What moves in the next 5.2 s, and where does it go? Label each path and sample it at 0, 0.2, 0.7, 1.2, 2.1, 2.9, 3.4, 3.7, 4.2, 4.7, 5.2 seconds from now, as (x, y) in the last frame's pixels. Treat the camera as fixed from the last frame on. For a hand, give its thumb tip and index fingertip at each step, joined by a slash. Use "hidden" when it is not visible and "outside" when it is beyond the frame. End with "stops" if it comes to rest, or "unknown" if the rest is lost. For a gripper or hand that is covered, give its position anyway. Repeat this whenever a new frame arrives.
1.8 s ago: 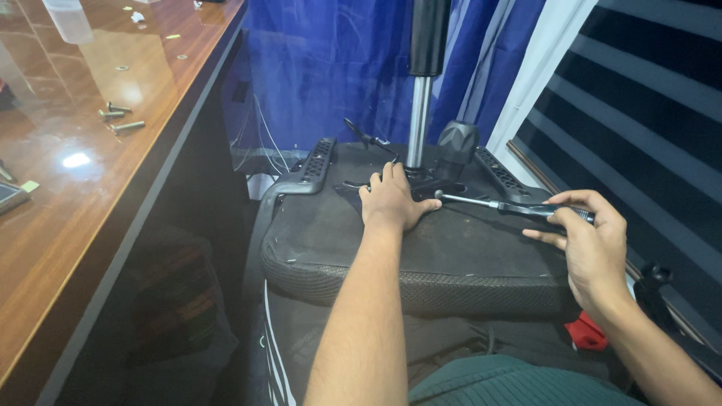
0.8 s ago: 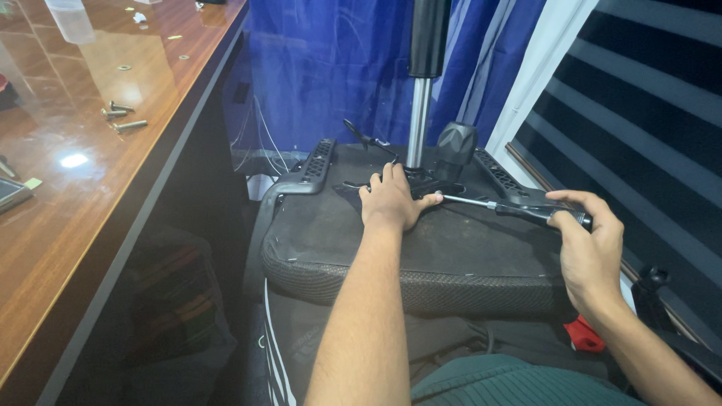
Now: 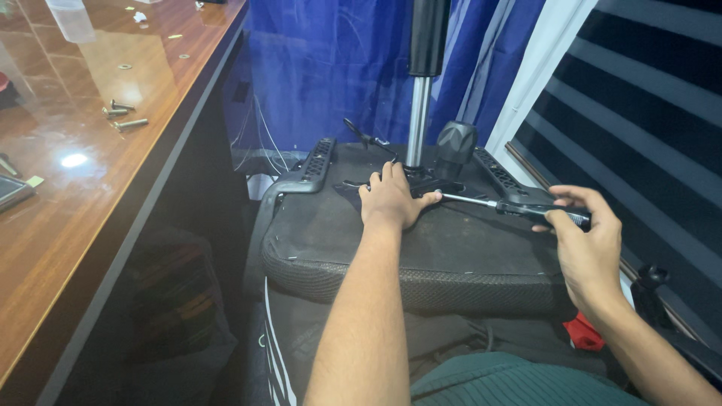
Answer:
left hand: (442, 196)/(394, 165) (442, 197)/(394, 165) (442, 197)/(394, 164) (429, 176)/(395, 164) (437, 191)/(392, 165) stops
right hand: (552, 210)/(550, 194) (553, 201)/(553, 194) (554, 205)/(552, 196) (558, 210)/(555, 195) (557, 203)/(560, 200) (555, 197)/(542, 206) (561, 201)/(554, 202) (558, 205)/(545, 200) (567, 203)/(543, 206) (561, 196)/(545, 204) (560, 196)/(549, 201)

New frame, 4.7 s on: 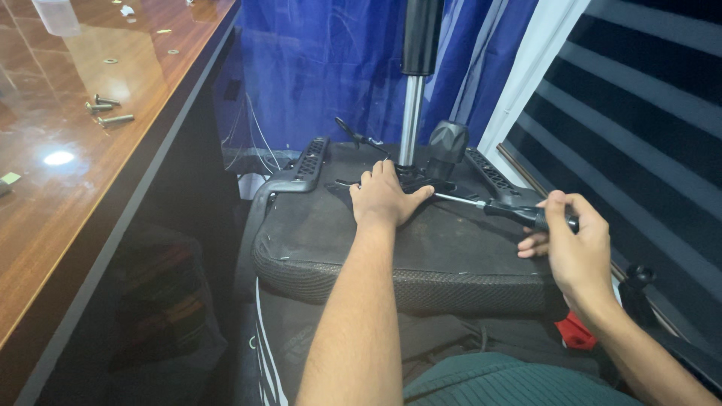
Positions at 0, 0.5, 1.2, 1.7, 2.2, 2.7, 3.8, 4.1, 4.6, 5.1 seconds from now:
right hand: (553, 199)/(537, 207) (552, 200)/(541, 205) (556, 205)/(543, 198) (556, 208)/(536, 201) (552, 210)/(534, 202) (551, 197)/(538, 206) (555, 200)/(542, 205) (558, 204)/(544, 193) stops

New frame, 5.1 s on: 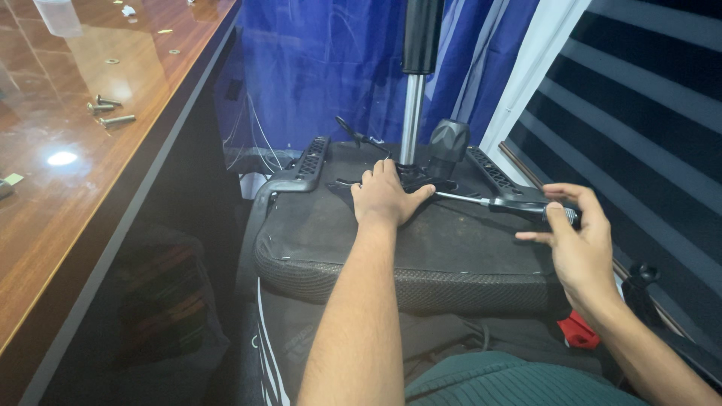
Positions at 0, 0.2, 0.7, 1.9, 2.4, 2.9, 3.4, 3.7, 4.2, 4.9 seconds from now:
left hand: (434, 190)/(386, 162) (434, 191)/(386, 163) (434, 191)/(385, 162) (433, 191)/(385, 163) (434, 191)/(386, 163) (425, 176)/(389, 166) (430, 199)/(389, 166) (423, 182)/(391, 166) (413, 212)/(389, 169) (436, 209)/(390, 174)
right hand: (556, 204)/(544, 194) (561, 198)/(538, 202) (558, 200)/(536, 198) (555, 203)/(548, 186) (549, 211)/(549, 190) (563, 201)/(540, 198) (554, 196)/(531, 210) (549, 205)/(548, 190) (587, 189)/(563, 199) (583, 188)/(562, 195)

